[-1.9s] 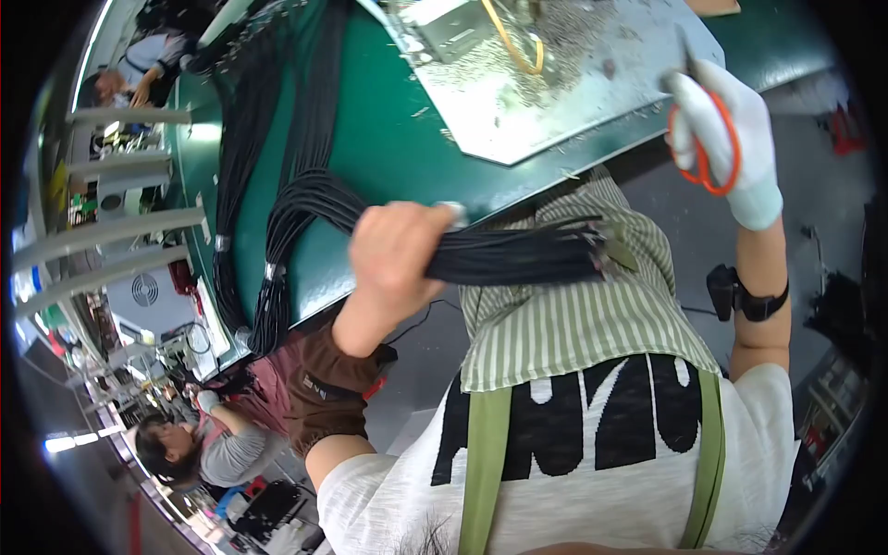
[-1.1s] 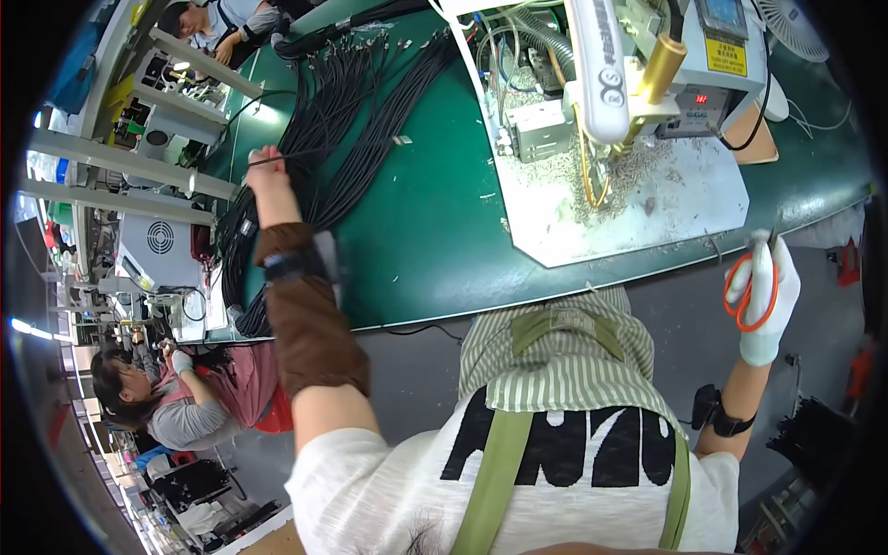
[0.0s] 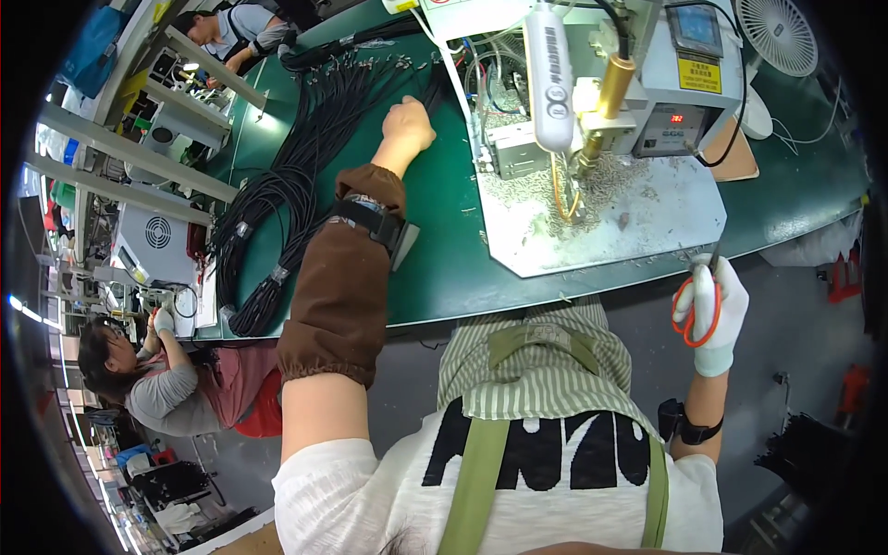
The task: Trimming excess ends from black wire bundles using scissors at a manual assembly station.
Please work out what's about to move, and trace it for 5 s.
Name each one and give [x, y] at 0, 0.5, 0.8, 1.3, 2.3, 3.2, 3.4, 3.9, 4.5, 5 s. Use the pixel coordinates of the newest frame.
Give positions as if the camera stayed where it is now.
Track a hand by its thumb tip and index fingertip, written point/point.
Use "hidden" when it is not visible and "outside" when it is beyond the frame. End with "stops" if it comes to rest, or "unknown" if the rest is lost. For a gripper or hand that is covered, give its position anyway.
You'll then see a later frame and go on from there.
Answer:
orange-handled scissors: [701, 298] [701, 303] [710, 309] [723, 308] [600, 293] [600, 305] [601, 302] [598, 321] [602, 316] [592, 311]
black cable bundle with metal connectors: [402, 139] [414, 135] [363, 127] [374, 177] [473, 289] [479, 274] [447, 269] [480, 268] stops
left hand: [432, 131]/[408, 110] [432, 129]/[411, 118] [363, 88]/[383, 93] [372, 271]/[490, 137] [567, 300]/[574, 265] [560, 288]/[564, 266] [562, 291]/[566, 273] [563, 274]/[554, 256] [575, 271]/[569, 249] [557, 277]/[551, 253]
right hand: [706, 266]/[694, 264] [708, 274]/[696, 273] [717, 282]/[706, 281] [733, 267]/[722, 244] [590, 284]/[593, 283] [591, 294]/[591, 297] [588, 294]/[587, 285] [603, 302]/[613, 292] [596, 303]/[608, 305] [595, 292]/[603, 295]

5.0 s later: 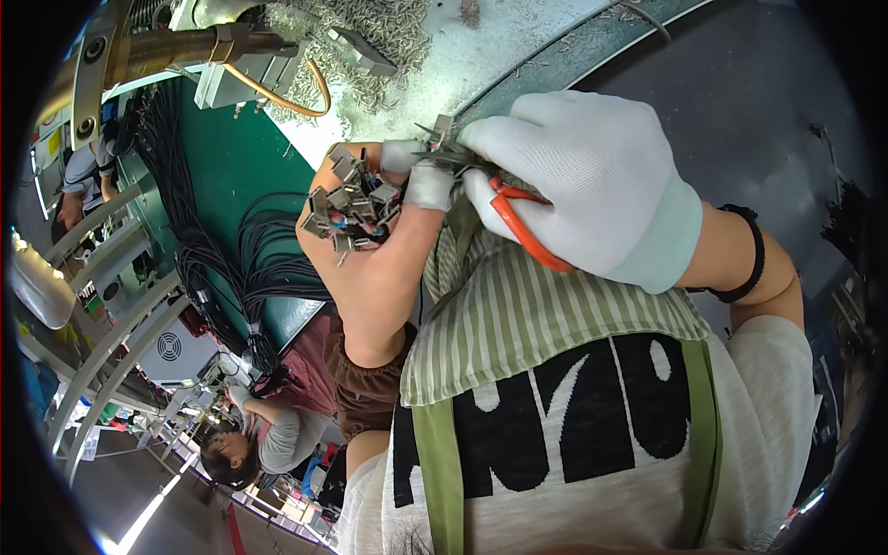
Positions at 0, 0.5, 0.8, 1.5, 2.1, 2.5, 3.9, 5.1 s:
orange-handled scissors: [505, 198] [504, 82] [415, 31] [403, 66] [400, 60] [400, 68] [564, 111] [479, 227]
black cable bundle with metal connectors: [308, 266] [367, 232] [354, 194] [359, 231] [351, 235] [349, 234] [339, 240] [379, 306]
left hand: [426, 176]/[394, 151] [329, 136]/[337, 127] [324, 76]/[327, 87] [339, 112]/[322, 114] [332, 106]/[315, 110] [328, 113]/[314, 113] [252, 179]/[263, 178] [401, 234]/[386, 182]
right hand: [495, 164]/[513, 160] [461, 95]/[488, 92] [373, 35]/[405, 39] [358, 85]/[397, 98] [336, 75]/[371, 98] [349, 86]/[389, 106] [506, 119]/[521, 104] [445, 233]/[473, 214]

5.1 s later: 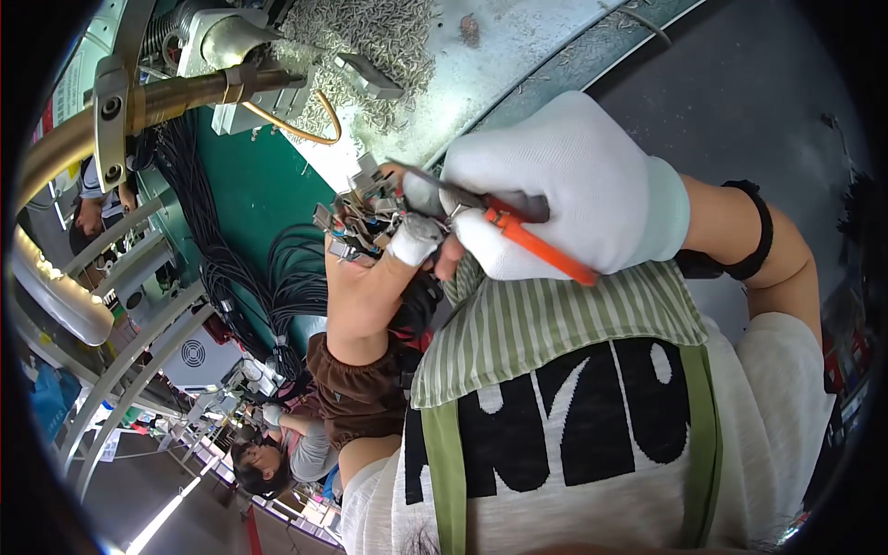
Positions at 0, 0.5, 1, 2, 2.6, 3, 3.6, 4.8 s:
orange-handled scissors: [502, 222] [511, 205] [507, 211] [519, 117] [442, 74] [431, 86] [507, 67] [429, 71]
black cable bundle with metal connectors: [409, 298] [320, 281] [318, 284] [396, 258] [385, 248] [391, 253] [377, 227] [383, 232]
left hand: [430, 231]/[415, 184] [422, 192]/[408, 165] [421, 177]/[387, 156] [370, 169]/[366, 149] [366, 116]/[357, 124] [369, 134]/[352, 128] [326, 139]/[330, 133] [370, 116]/[354, 109]
right hand: [471, 227]/[496, 211] [503, 159]/[508, 137] [488, 202]/[511, 198] [456, 134]/[494, 128] [374, 91]/[408, 101] [391, 122]/[431, 127] [392, 92]/[424, 86] [369, 87]/[408, 100]

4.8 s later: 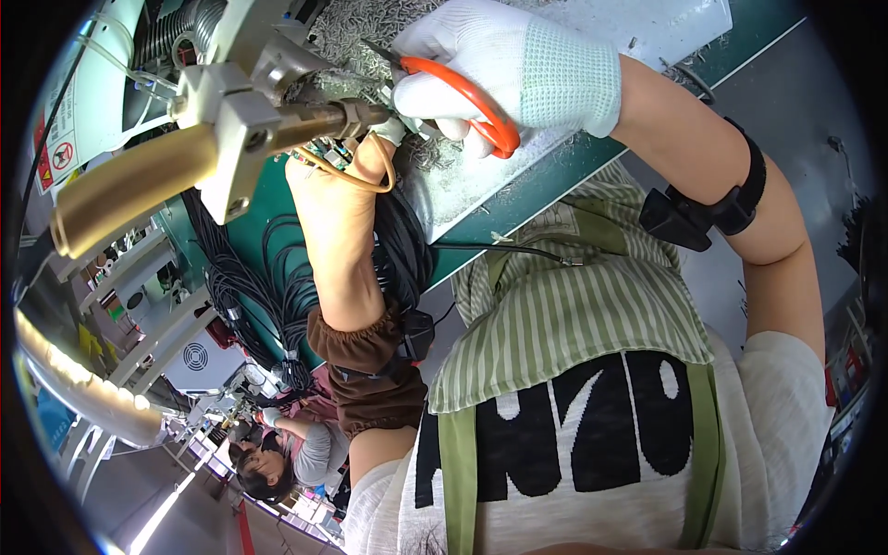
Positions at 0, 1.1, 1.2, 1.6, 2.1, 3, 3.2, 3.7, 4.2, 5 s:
orange-handled scissors: [451, 89] [585, 199] [590, 210] [527, 197] [543, 222] [540, 217] [540, 145] [460, 83] [450, 99] [462, 190]
black cable bundle with metal connectors: [400, 250] [341, 296] [348, 298] [339, 307] [346, 301] [348, 301] [414, 274] [395, 248] [402, 258] [333, 303]
left hand: [386, 131]/[367, 121] [468, 238]/[460, 215] [483, 243]/[486, 223] [447, 234]/[442, 207] [479, 211]/[447, 185] [435, 205]/[423, 193] [377, 181]/[379, 181] [367, 108]/[358, 120] [377, 141]/[359, 136] [444, 221]/[446, 206]
right hand: [390, 104]/[429, 117] [530, 227]/[548, 223] [538, 237]/[554, 236] [502, 204]/[514, 175] [558, 205]/[559, 191] [507, 215]/[514, 192] [502, 169]/[513, 139] [394, 87]/[438, 110] [409, 121]/[449, 136] [451, 192]/[466, 152]

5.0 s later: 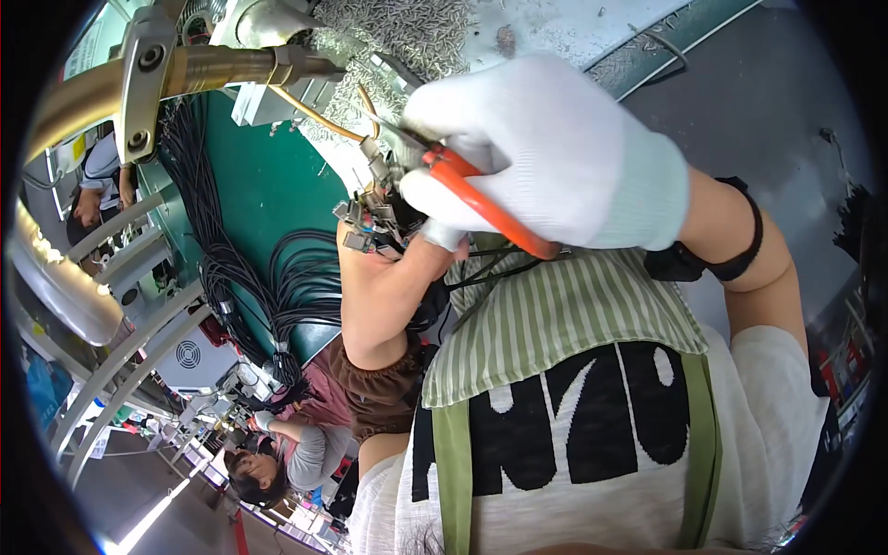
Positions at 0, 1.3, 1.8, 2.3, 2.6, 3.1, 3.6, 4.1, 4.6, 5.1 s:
orange-handled scissors: [451, 169] [468, 225] [504, 212] [495, 216] [495, 206] [446, 82] [446, 81] [446, 86] [424, 76] [437, 78]
black cable bundle with metal connectors: [322, 284] [315, 294] [317, 291] [320, 295] [320, 288] [388, 244] [383, 244] [385, 253] [379, 247] [389, 250]
left hand: [435, 205]/[437, 191] [414, 219]/[381, 180] [436, 197]/[404, 166] [416, 192]/[370, 164] [421, 180]/[387, 157] [356, 118]/[360, 127] [369, 121]/[362, 132] [378, 131]/[373, 137] [375, 110]/[366, 117] [375, 119]/[364, 118]
right hand: [440, 170]/[456, 134] [469, 201]/[457, 183] [511, 193]/[509, 180] [479, 207]/[484, 195] [476, 198]/[485, 185] [449, 100]/[469, 94] [404, 88]/[425, 100] [381, 95]/[443, 123] [379, 92]/[420, 96] [380, 95]/[427, 105]

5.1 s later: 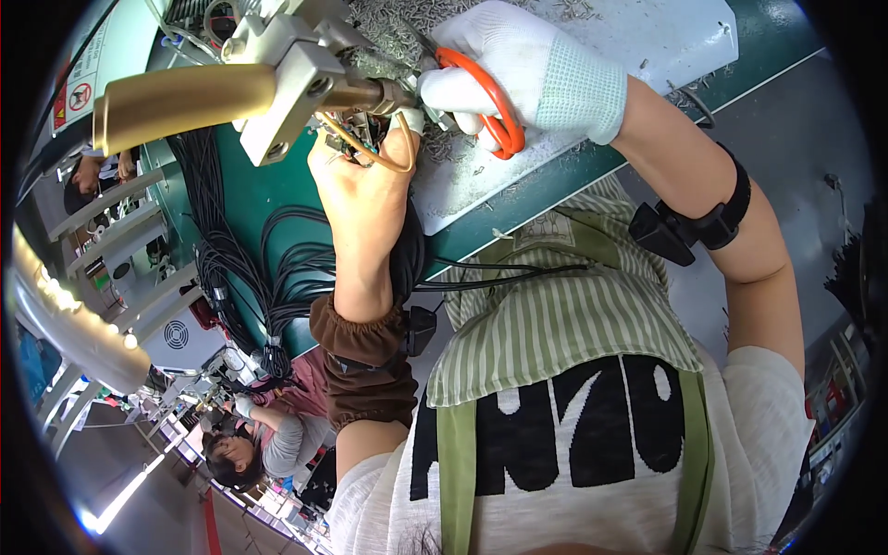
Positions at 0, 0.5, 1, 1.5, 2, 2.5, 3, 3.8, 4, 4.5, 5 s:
orange-handled scissors: [475, 86] [475, 88] [500, 237] [598, 172] [579, 234] [606, 232] [600, 300] [529, 238] [531, 240] [515, 228] [502, 92]
black cable bundle with metal connectors: [405, 250] [402, 243] [323, 318] [321, 321] [352, 314] [328, 309] [331, 320] [342, 300] [348, 303] [347, 296] [403, 243]
left hand: [406, 117]/[393, 115] [392, 119]/[394, 121] [370, 229]/[401, 200] [386, 221]/[416, 174] [511, 248]/[512, 204] [530, 309]/[544, 284] [484, 326]/[502, 310] [457, 212]/[433, 184] [465, 226]/[440, 195] [463, 205]/[432, 183] [390, 114]/[386, 143]
right hand: [417, 95]/[460, 110] [419, 83]/[461, 107] [474, 205]/[464, 167] [555, 140]/[548, 120] [557, 186]/[542, 178] [564, 205]/[590, 256] [536, 304]/[564, 316] [526, 211]/[520, 191] [516, 223]/[509, 202] [509, 206]/[501, 183] [489, 101]/[539, 118]

